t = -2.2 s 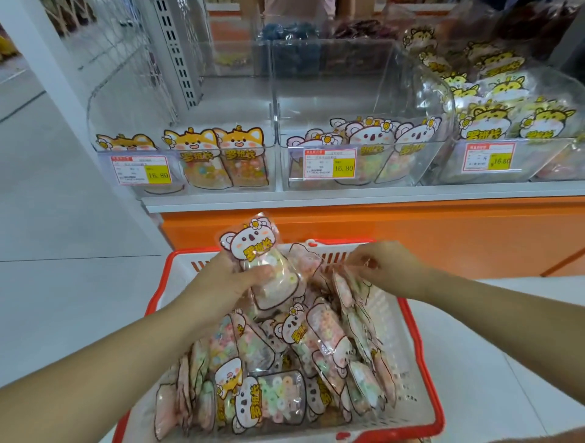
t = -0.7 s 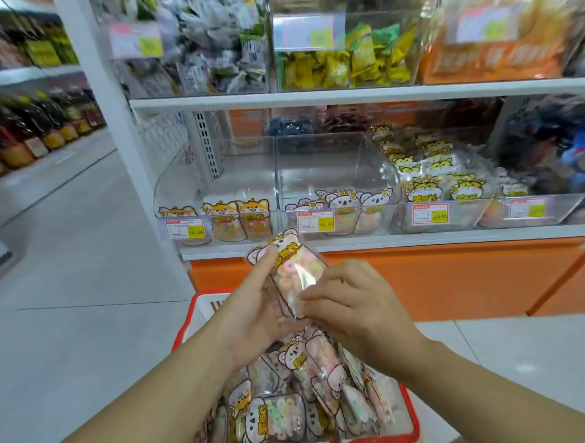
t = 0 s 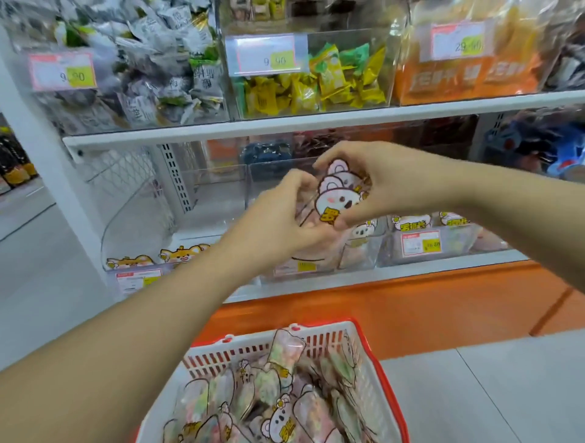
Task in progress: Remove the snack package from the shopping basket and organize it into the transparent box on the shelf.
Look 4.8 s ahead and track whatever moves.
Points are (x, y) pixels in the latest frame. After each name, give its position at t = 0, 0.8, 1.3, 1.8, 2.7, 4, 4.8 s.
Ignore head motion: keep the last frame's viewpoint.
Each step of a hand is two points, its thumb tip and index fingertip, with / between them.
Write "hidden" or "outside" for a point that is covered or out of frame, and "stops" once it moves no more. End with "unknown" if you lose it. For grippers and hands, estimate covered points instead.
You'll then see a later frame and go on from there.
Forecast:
koala candy packets: (331, 206) (341, 215) (341, 223) (337, 227) (314, 217) (280, 236) (284, 236)
left hand: (342, 231)/(321, 188) (337, 233)/(329, 228) (341, 233)/(328, 223) (344, 239)/(334, 224) (331, 232)/(321, 206) (264, 220)/(269, 226) (261, 218)/(264, 225)
right hand: (332, 227)/(316, 172) (351, 224)/(336, 208) (349, 225)/(338, 217) (353, 218)/(338, 221) (319, 218)/(310, 206) (331, 221)/(321, 225) (309, 228)/(322, 238)

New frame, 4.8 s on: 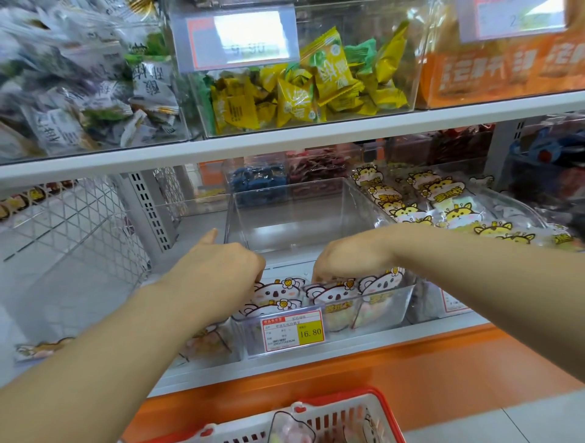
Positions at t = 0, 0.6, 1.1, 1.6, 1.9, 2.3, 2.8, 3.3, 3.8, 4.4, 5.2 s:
koala candy packets: (276, 293) (269, 297) (270, 297) (268, 303) (269, 297) stops
left hand: (244, 270)/(249, 279) (228, 277)/(239, 282) (231, 278)/(243, 280) (242, 283)/(258, 284) (234, 274)/(259, 273) (239, 279)/(266, 270) (258, 287)/(275, 269) outside outside outside outside
right hand: (310, 282)/(328, 292) (306, 271)/(328, 286) (284, 276)/(292, 287) (282, 292)/(287, 297) (286, 275)/(294, 287) (284, 280)/(288, 286) (295, 261)/(287, 263) outside outside outside outside

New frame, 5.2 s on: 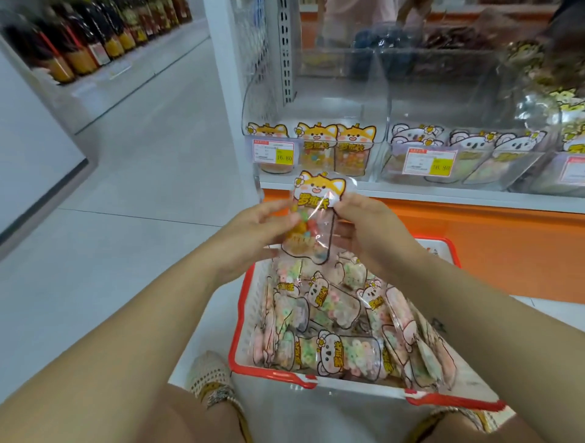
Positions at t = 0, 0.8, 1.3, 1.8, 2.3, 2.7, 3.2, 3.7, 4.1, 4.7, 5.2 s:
orange fox candy packet: (312, 217) (246, 234) (245, 236) (252, 237) (269, 239) (276, 236) (309, 218) (336, 212) (362, 189) (336, 108) (320, 108)
koala candy packet: (334, 300) (334, 300) (339, 299) (320, 275) (317, 277) (313, 279) (368, 218) (371, 214) (391, 208) (443, 69) (401, 125)
left hand: (302, 220)/(298, 207) (246, 235)/(241, 231) (244, 237)/(242, 231) (250, 236)/(247, 234) (267, 240)/(261, 237) (275, 237)/(269, 234) (308, 222)/(309, 220) (344, 210)/(354, 224) (377, 229)/(365, 202) (330, 123)/(331, 114) (312, 124)/(313, 116)
right hand: (333, 208)/(322, 213) (298, 327)/(287, 330) (348, 279)/(339, 281) (326, 277)/(314, 258) (343, 289)/(333, 282) (322, 309)/(320, 263) (339, 252)/(371, 232) (387, 216)/(391, 220) (396, 194)/(404, 177) (454, 71)/(449, 60) (400, 127)/(407, 132)

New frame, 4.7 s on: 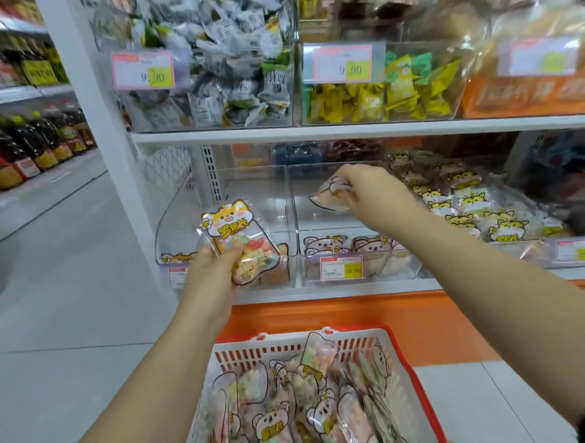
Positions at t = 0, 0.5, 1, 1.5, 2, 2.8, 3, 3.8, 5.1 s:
orange fox candy packet: (240, 242) (228, 244) (228, 231) (266, 202) (266, 236) (268, 245) (268, 249) (269, 239) (271, 254)
koala candy packet: (332, 195) (316, 230) (318, 233) (321, 230) stops
left hand: (243, 247)/(244, 238) (226, 250)/(228, 240) (220, 234)/(225, 232) (259, 211)/(256, 208) (261, 237)/(260, 229) (254, 230)/(256, 240) (255, 229)/(260, 237) (253, 226)/(252, 237) (282, 350)/(289, 348)
right hand: (342, 194)/(337, 185) (316, 232)/(323, 235) (309, 223)/(314, 231) (297, 186)/(282, 177) (277, 222)/(277, 228) (284, 228)/(282, 235) (287, 222)/(282, 227) (284, 217)/(282, 226) (324, 345)/(319, 343)

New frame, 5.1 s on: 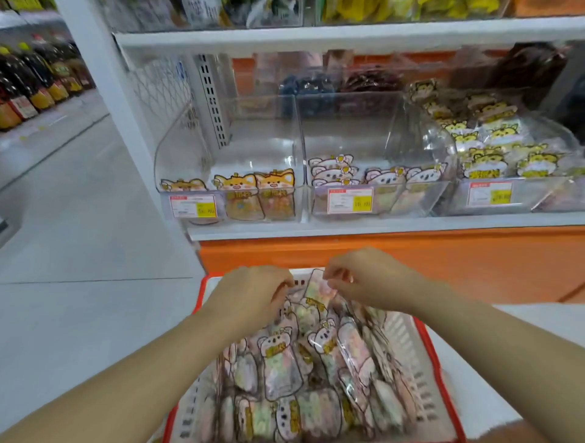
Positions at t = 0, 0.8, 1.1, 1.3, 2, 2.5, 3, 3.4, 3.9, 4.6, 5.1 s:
koala candy packet: hidden (355, 341) (347, 321) (326, 314) (275, 287) (247, 305) (246, 302) (274, 311) (283, 314) (195, 304) (199, 288)
koala candy packet: (329, 347) (329, 347) (329, 347) (329, 347) (329, 347) (332, 360) (324, 309) (337, 317) (307, 316) (207, 300) (210, 285)
koala candy packet: (280, 364) (280, 364) (280, 364) (280, 364) (280, 364) (280, 364) (280, 364) (280, 364) (276, 365) (272, 366) (290, 299)
left hand: (287, 285)/(294, 284) (298, 414)/(306, 361) (325, 348)/(321, 333) (320, 316)/(315, 307) (274, 286)/(282, 284) (244, 302)/(251, 299) (245, 295)/(249, 293) (275, 308)/(280, 303) (307, 317)/(302, 310) (207, 298)/(207, 298) (213, 282)/(213, 283)
right hand: (329, 283)/(325, 282) (363, 356)/(366, 347) (347, 305)/(358, 317) (343, 310)/(342, 324) (324, 290)/(307, 281) (336, 354)/(315, 329) (330, 287)/(325, 288) (335, 271)/(328, 270) (308, 271)/(303, 266) (284, 376)/(301, 382) (324, 305)/(324, 307)

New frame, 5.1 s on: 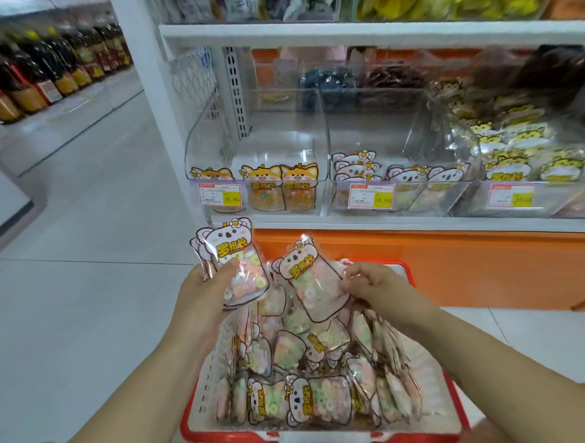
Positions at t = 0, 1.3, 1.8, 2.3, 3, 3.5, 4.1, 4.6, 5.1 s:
koala candy packet: (224, 265) (370, 215) (443, 93) (412, 125) (387, 147) (380, 158) (389, 155) (396, 159) (393, 158)
koala candy packet: (236, 262) (370, 229) (444, 102) (413, 128) (389, 154) (381, 163) (388, 160) (395, 163) (392, 162)
koala candy packet: (311, 279) (373, 248) (455, 105) (416, 130) (390, 159) (383, 167) (387, 162) (395, 166) (391, 165)
left hand: (238, 261)/(237, 262) (377, 277)/(372, 206) (436, 142)/(429, 72) (371, 150)/(367, 131) (338, 150)/(348, 155) (366, 140)/(360, 149) (397, 165)/(382, 158) (392, 162)/(385, 154) (391, 159)/(383, 152)
right hand: (341, 289)/(341, 290) (376, 269)/(356, 176) (441, 133)/(452, 80) (416, 137)/(417, 105) (396, 161)/(386, 133) (386, 174)/(372, 149) (389, 174)/(383, 154) (409, 164)/(433, 169) (403, 171)/(415, 149)

